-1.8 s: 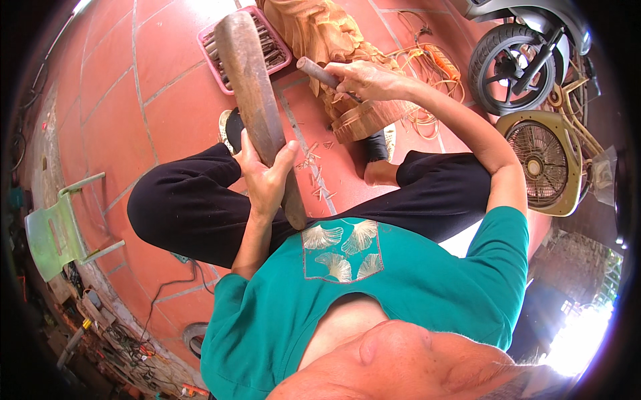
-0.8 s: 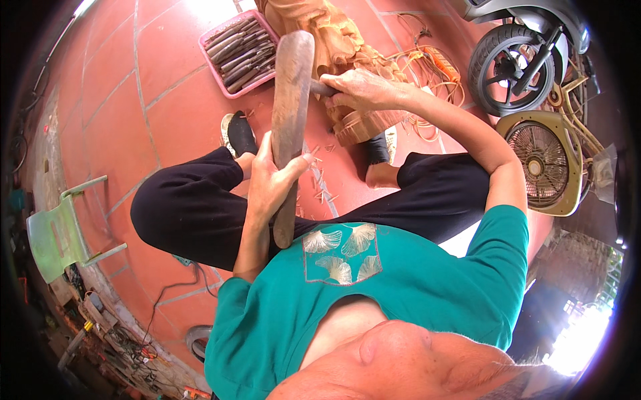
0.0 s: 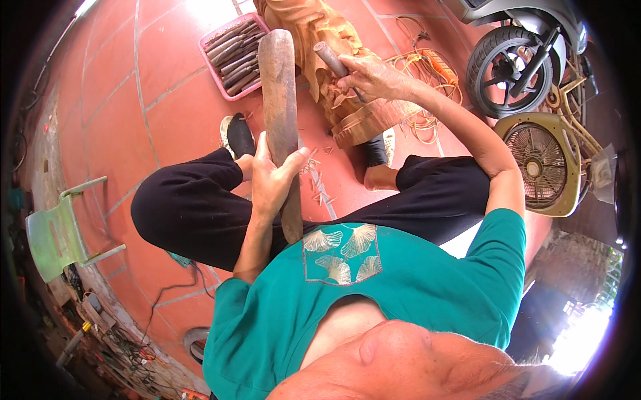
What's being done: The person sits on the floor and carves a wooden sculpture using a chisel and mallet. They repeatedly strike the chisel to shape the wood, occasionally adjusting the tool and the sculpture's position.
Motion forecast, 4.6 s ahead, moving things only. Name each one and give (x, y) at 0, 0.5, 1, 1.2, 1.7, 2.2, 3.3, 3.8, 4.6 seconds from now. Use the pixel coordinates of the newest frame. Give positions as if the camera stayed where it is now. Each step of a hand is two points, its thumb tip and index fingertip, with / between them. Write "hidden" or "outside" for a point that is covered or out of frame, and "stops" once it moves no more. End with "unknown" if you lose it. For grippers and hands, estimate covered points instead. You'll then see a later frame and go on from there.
long wooden mallet: (282, 132) (280, 120) (258, 117) (290, 132) (289, 127) (297, 127) (266, 137) (274, 66) (274, 71)
wooden-handled chisel: (340, 69) (335, 81) (332, 81) (334, 78) (342, 65) (339, 69) (328, 65) (359, 61) (362, 66)
left hand: (304, 149)/(291, 137) (305, 142)/(286, 129) (289, 132)/(272, 123) (309, 146)/(296, 129) (310, 143)/(296, 124) (317, 147)/(298, 124) (287, 123)/(281, 120) (298, 59)/(287, 58) (291, 79)/(285, 69)
right hand: (338, 84)/(344, 75) (337, 92)/(337, 84) (337, 89)/(337, 84) (334, 86)/(338, 80) (345, 78)/(346, 74) (345, 80)/(346, 74) (334, 76)/(336, 67) (357, 72)/(355, 68) (360, 80)/(366, 75)

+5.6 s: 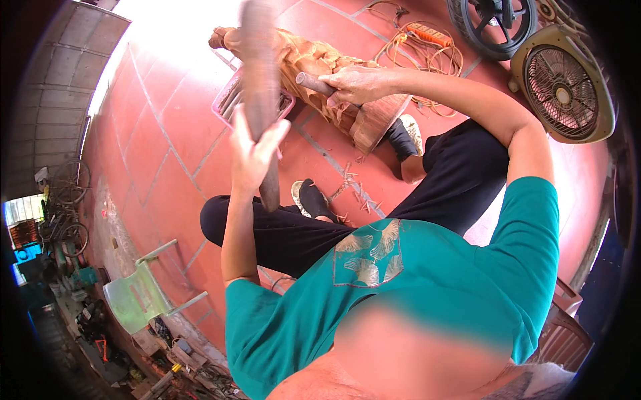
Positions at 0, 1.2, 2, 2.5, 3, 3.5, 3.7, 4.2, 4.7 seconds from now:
long wooden mallet: (262, 103) (275, 113) (264, 102) (282, 114) (277, 93) (281, 97) (293, 112) (284, 98) (279, 99)
wooden-handled chisel: (327, 90) (338, 72) (332, 83) (348, 63) (340, 77) (339, 83) (340, 79) (353, 64) (348, 70)
left hand: (280, 120)/(265, 100) (292, 122)/(283, 108) (285, 114)/(273, 97) (301, 122)/(289, 105) (298, 110)/(284, 96) (302, 113)/(286, 101) (312, 123)/(297, 104) (305, 114)/(294, 97) (301, 110)/(284, 94)
right hand: (328, 104)/(332, 93) (339, 84)/(343, 82) (336, 95)/(336, 87) (347, 73)/(344, 72) (345, 86)/(344, 84) (336, 96)/(339, 85) (337, 92)/(342, 85) (347, 76)/(350, 72) (345, 84)/(352, 78)

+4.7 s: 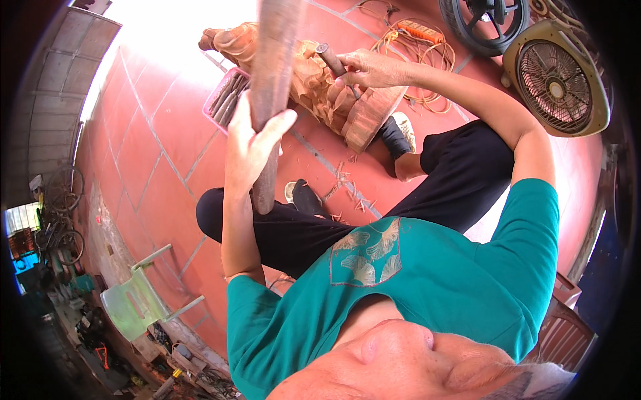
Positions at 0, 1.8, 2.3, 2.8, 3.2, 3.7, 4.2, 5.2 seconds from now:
long wooden mallet: (268, 100) (281, 85) (270, 63) (283, 82) (286, 70) (287, 59) (285, 83) (273, 111)
wooden-handled chisel: (339, 69) (344, 67) (343, 66) (358, 55) (364, 54) (356, 59) (378, 43) (354, 70)
left hand: (291, 111)/(274, 95) (310, 95)/(284, 80) (304, 64)/(286, 52) (304, 93)/(289, 69) (316, 71)/(299, 49) (327, 57)/(304, 42) (309, 85)/(292, 71) (292, 111)/(281, 103)
right hand: (336, 83)/(342, 77) (343, 80)/(339, 77) (340, 77)/(345, 76) (347, 62)/(348, 60) (354, 61)/(352, 60) (348, 71)/(346, 67) (367, 47)/(367, 49) (352, 88)/(354, 77)

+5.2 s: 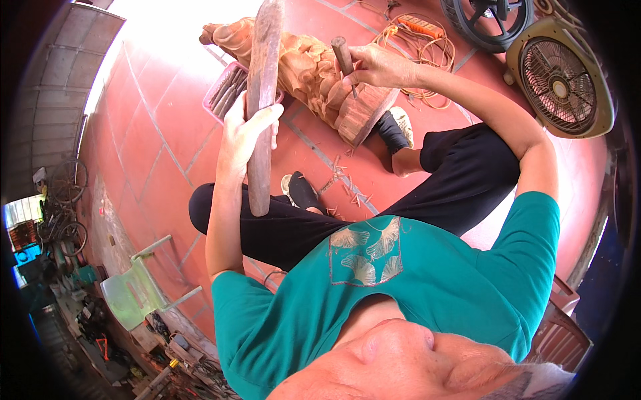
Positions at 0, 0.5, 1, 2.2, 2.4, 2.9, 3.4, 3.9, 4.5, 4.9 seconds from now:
long wooden mallet: (261, 105) (260, 107) (277, 95) (264, 108) (261, 112) (244, 107) (225, 137) (291, 138) (248, 147) (248, 143)
wooden-handled chisel: (347, 64) (342, 75) (344, 63) (331, 79) (328, 83) (324, 94) (322, 95) (329, 94) (353, 74) (341, 77)
left hand: (279, 105)/(271, 97) (279, 109)/(271, 99) (285, 98)/(276, 95) (282, 117)/(273, 101) (278, 120)/(269, 105) (273, 134)/(257, 116) (278, 155)/(252, 138) (303, 159)/(281, 137) (255, 144)/(258, 132) (253, 143)/(258, 132)
right hand: (344, 81)/(346, 71) (340, 95)/(340, 77) (346, 73)/(335, 68) (333, 101)/(326, 78) (334, 104)/(316, 79) (332, 110)/(320, 97) (333, 109)/(324, 97) (333, 107)/(329, 91) (354, 93)/(350, 89) (344, 99)/(338, 93)

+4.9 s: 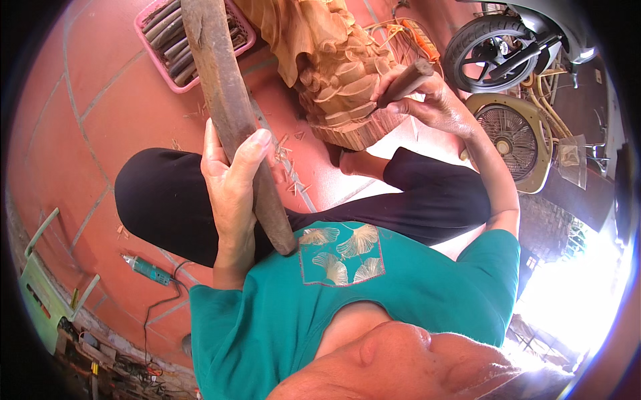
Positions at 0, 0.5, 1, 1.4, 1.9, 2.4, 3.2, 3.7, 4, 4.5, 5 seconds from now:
long wooden mallet: (234, 118) (233, 118) (224, 122) (224, 123) (233, 124) (233, 131) (263, 162) (263, 169) (251, 159) (262, 151) (260, 143)
wooden-handled chisel: (401, 87) (342, 122) (357, 77) (339, 93) (324, 94) (313, 105) (308, 112) (308, 111) (315, 96) (341, 76) (326, 96)
left hand: (259, 128)/(247, 100) (259, 128)/(245, 103) (250, 133)/(237, 106) (250, 133)/(236, 107) (255, 133)/(239, 108) (260, 142)/(244, 126) (275, 183)/(254, 159) (272, 182)/(257, 165) (276, 176)/(262, 161) (289, 174)/(268, 157) (286, 174)/(266, 150)
right hand: (388, 111)/(385, 101) (352, 132)/(348, 112) (350, 106)/(355, 82) (352, 107)/(339, 84) (337, 116)/(322, 90) (328, 127)/(308, 101) (324, 126)/(308, 105) (328, 119)/(315, 103) (332, 109)/(324, 92) (348, 102)/(336, 84) (342, 112)/(327, 95)

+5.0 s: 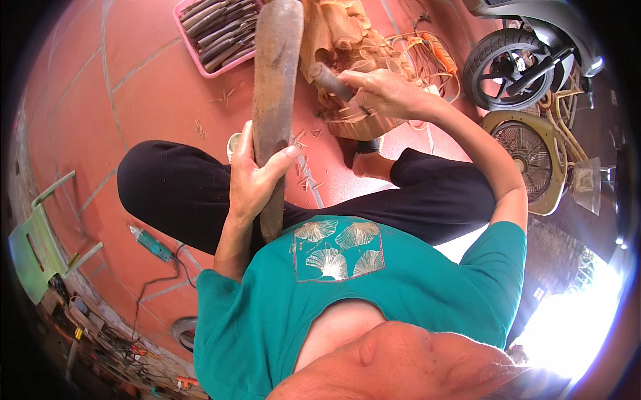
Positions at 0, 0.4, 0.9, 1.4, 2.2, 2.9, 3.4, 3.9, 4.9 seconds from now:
long wooden mallet: (271, 118) (275, 134) (276, 134) (269, 124) (212, 126) (271, 123) (262, 105) (255, 109) (267, 127)
wooden-handled chisel: (338, 87) (330, 96) (333, 91) (355, 70) (339, 90) (362, 64) (345, 85) (341, 84) (390, 50)
left hand: (292, 147)/(277, 127) (292, 153)/(280, 132) (294, 154)/(281, 140) (288, 148)/(277, 132) (267, 154)/(258, 129) (292, 145)/(281, 137) (290, 152)/(276, 127) (284, 151)/(271, 125) (286, 127)/(281, 124)
right hand: (352, 102)/(339, 86) (345, 107)/(332, 90) (348, 102)/(341, 89) (363, 90)/(357, 78) (353, 101)/(346, 86) (369, 83)/(365, 73) (360, 102)/(355, 89) (355, 99)/(348, 85) (386, 64)/(376, 49)

